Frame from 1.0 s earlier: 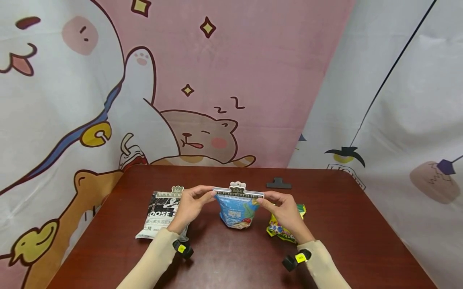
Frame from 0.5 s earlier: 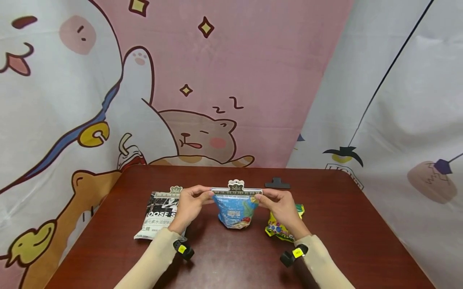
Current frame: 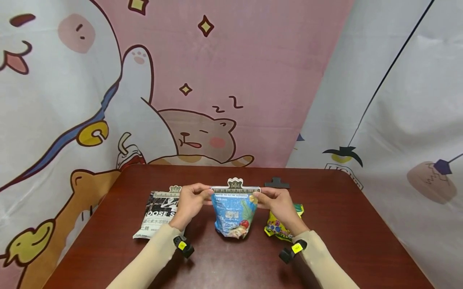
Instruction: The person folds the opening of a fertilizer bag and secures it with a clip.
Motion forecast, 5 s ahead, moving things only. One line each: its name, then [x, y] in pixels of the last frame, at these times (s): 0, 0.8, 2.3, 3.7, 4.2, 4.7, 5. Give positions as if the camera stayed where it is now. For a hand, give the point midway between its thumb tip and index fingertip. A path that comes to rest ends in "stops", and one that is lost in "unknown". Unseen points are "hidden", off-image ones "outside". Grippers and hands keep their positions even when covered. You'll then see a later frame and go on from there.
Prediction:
yellow and green fertilizer bag: [280, 226] [280, 226] [280, 226] [280, 226] [280, 226] [280, 226] [286, 217]
left hand: [218, 190] [216, 193] [215, 195] [257, 183] [272, 190] [273, 191] [276, 196]
right hand: [259, 192] [253, 195] [252, 203] [293, 183] [316, 190] [316, 201] [310, 205]

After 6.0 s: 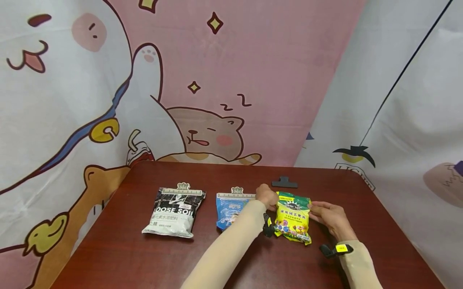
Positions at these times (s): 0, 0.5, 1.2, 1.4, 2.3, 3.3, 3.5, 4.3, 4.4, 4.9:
yellow and green fertilizer bag: [293, 218] [293, 213] [297, 209] [296, 205] [296, 207] [296, 209] [296, 209] [296, 210] [296, 211] [295, 215]
left hand: [281, 199] [282, 196] [286, 192] [287, 191] [287, 198] [289, 195] [289, 198] [290, 198] [290, 198] [290, 203]
right hand: [316, 206] [315, 199] [320, 191] [323, 190] [325, 198] [322, 199] [321, 201] [317, 202] [317, 202] [316, 206]

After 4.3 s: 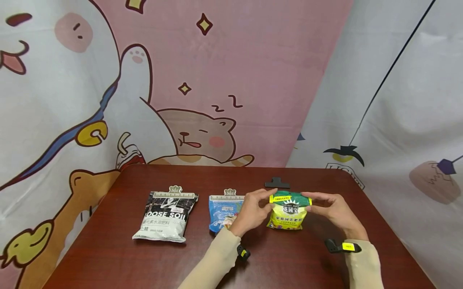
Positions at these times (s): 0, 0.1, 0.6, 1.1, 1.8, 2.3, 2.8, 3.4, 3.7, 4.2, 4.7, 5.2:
left hand: [283, 198] [283, 199] [283, 204] [285, 206] [297, 209] [296, 208] [293, 210] [288, 209] [287, 209] [285, 208] stops
right hand: [309, 202] [309, 202] [308, 206] [308, 206] [298, 209] [298, 209] [303, 210] [307, 210] [307, 211] [310, 210] stops

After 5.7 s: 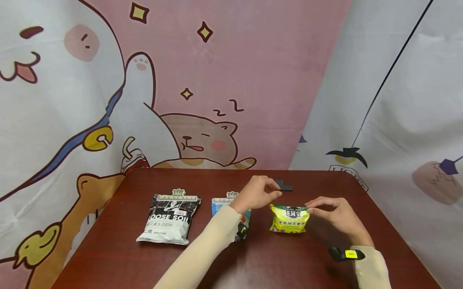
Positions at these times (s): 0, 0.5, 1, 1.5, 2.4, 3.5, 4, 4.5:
left hand: [286, 194] [287, 181] [286, 179] [288, 184] [287, 186] [288, 183] [288, 178] [288, 178]

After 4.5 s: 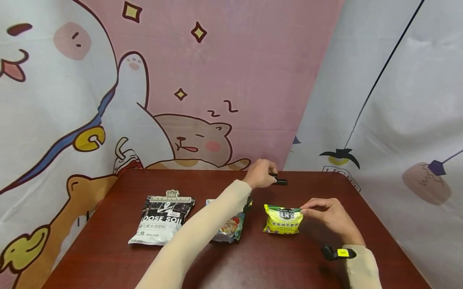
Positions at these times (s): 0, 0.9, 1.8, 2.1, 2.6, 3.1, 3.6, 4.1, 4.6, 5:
black bag clip: [279, 181] [285, 190] [290, 205] [291, 206] [295, 208] [295, 208] [292, 205] [287, 204] stops
left hand: [282, 178] [285, 188] [291, 204] [293, 205] [298, 208] [298, 208] [298, 204] [280, 204] stops

